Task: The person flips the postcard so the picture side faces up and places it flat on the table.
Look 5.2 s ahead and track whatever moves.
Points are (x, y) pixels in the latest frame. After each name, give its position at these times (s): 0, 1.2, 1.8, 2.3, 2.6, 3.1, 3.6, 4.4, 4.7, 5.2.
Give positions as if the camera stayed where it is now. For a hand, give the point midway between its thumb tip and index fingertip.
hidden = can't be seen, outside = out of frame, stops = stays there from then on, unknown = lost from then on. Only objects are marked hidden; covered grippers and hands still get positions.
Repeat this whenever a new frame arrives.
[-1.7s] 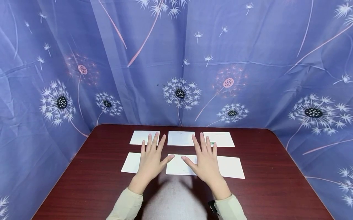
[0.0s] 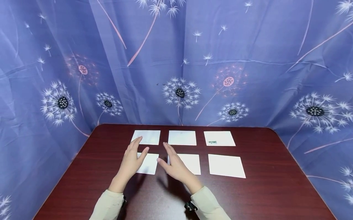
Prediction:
blue postcard with large white text: (141, 163) (141, 163) (141, 163) (141, 163) (141, 163) (141, 161) (141, 159) (141, 153) (142, 154) (142, 156)
left hand: (146, 142) (133, 153) (133, 154) (131, 154) (131, 155) (129, 159) (128, 157) (126, 148) (126, 148) (127, 152)
right hand: (162, 150) (157, 159) (155, 161) (155, 160) (157, 160) (161, 158) (159, 157) (160, 154) stops

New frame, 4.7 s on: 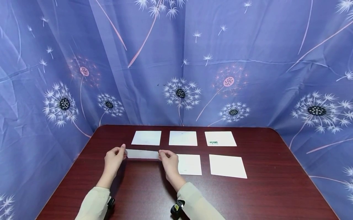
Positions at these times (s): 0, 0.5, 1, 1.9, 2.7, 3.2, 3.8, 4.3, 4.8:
blue postcard with large white text: (142, 154) (142, 157) (142, 157) (142, 159) stops
left hand: (127, 148) (128, 152) (128, 154) (130, 155) (131, 158) (130, 158) (137, 154) (154, 148) (165, 151)
right hand: (161, 152) (160, 154) (160, 155) (159, 160) (159, 160) (159, 160) (164, 152) (178, 148) (194, 150)

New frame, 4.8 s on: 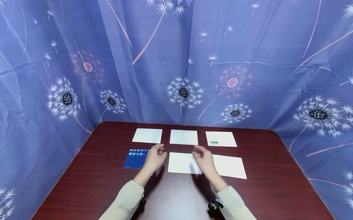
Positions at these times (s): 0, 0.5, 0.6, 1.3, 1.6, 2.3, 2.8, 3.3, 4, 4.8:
left hand: (166, 149) (170, 154) (170, 154) (173, 158) stops
right hand: (196, 149) (203, 154) (204, 155) (203, 159) (202, 160) (204, 159) stops

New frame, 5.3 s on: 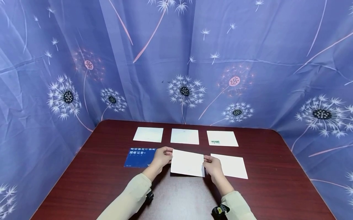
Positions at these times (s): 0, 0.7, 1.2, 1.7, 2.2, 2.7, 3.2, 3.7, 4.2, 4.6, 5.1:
red postcard with white characters: (188, 163) (187, 156) (188, 153) (188, 153) (188, 153) (187, 155) (185, 158) stops
left hand: (174, 154) (172, 150) (172, 148) (172, 148) (173, 152) (173, 151) (173, 155) (173, 156) (172, 156) (174, 155) (193, 154)
right hand: (206, 160) (206, 155) (207, 151) (210, 149) (207, 151) (205, 152) (201, 158) (200, 159) (201, 159) (205, 156) (222, 154)

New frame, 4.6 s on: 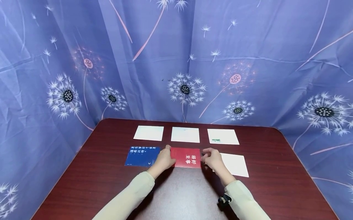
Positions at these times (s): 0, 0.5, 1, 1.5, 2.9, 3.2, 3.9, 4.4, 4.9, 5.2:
blue postcard with small white text: (229, 164) (229, 164) (229, 164) (229, 164) (229, 157) (231, 153) (232, 158) (229, 158) (227, 159) (226, 161)
left hand: (175, 154) (194, 153) (211, 155) (215, 162) (213, 158) (214, 156) (215, 153) (212, 153) (214, 156) (212, 157)
right hand: (205, 155) (223, 152) (243, 157) (247, 161) (246, 158) (250, 155) (250, 153) (247, 156) (244, 158) (243, 160)

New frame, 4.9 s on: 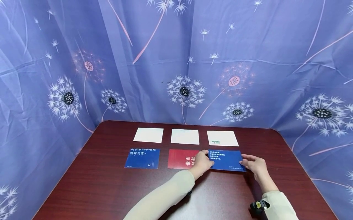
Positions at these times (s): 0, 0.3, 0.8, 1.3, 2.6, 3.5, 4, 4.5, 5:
left hand: (213, 157) (212, 159) (213, 163) (212, 161) (211, 137) (210, 138) (209, 136) (209, 135) (209, 132)

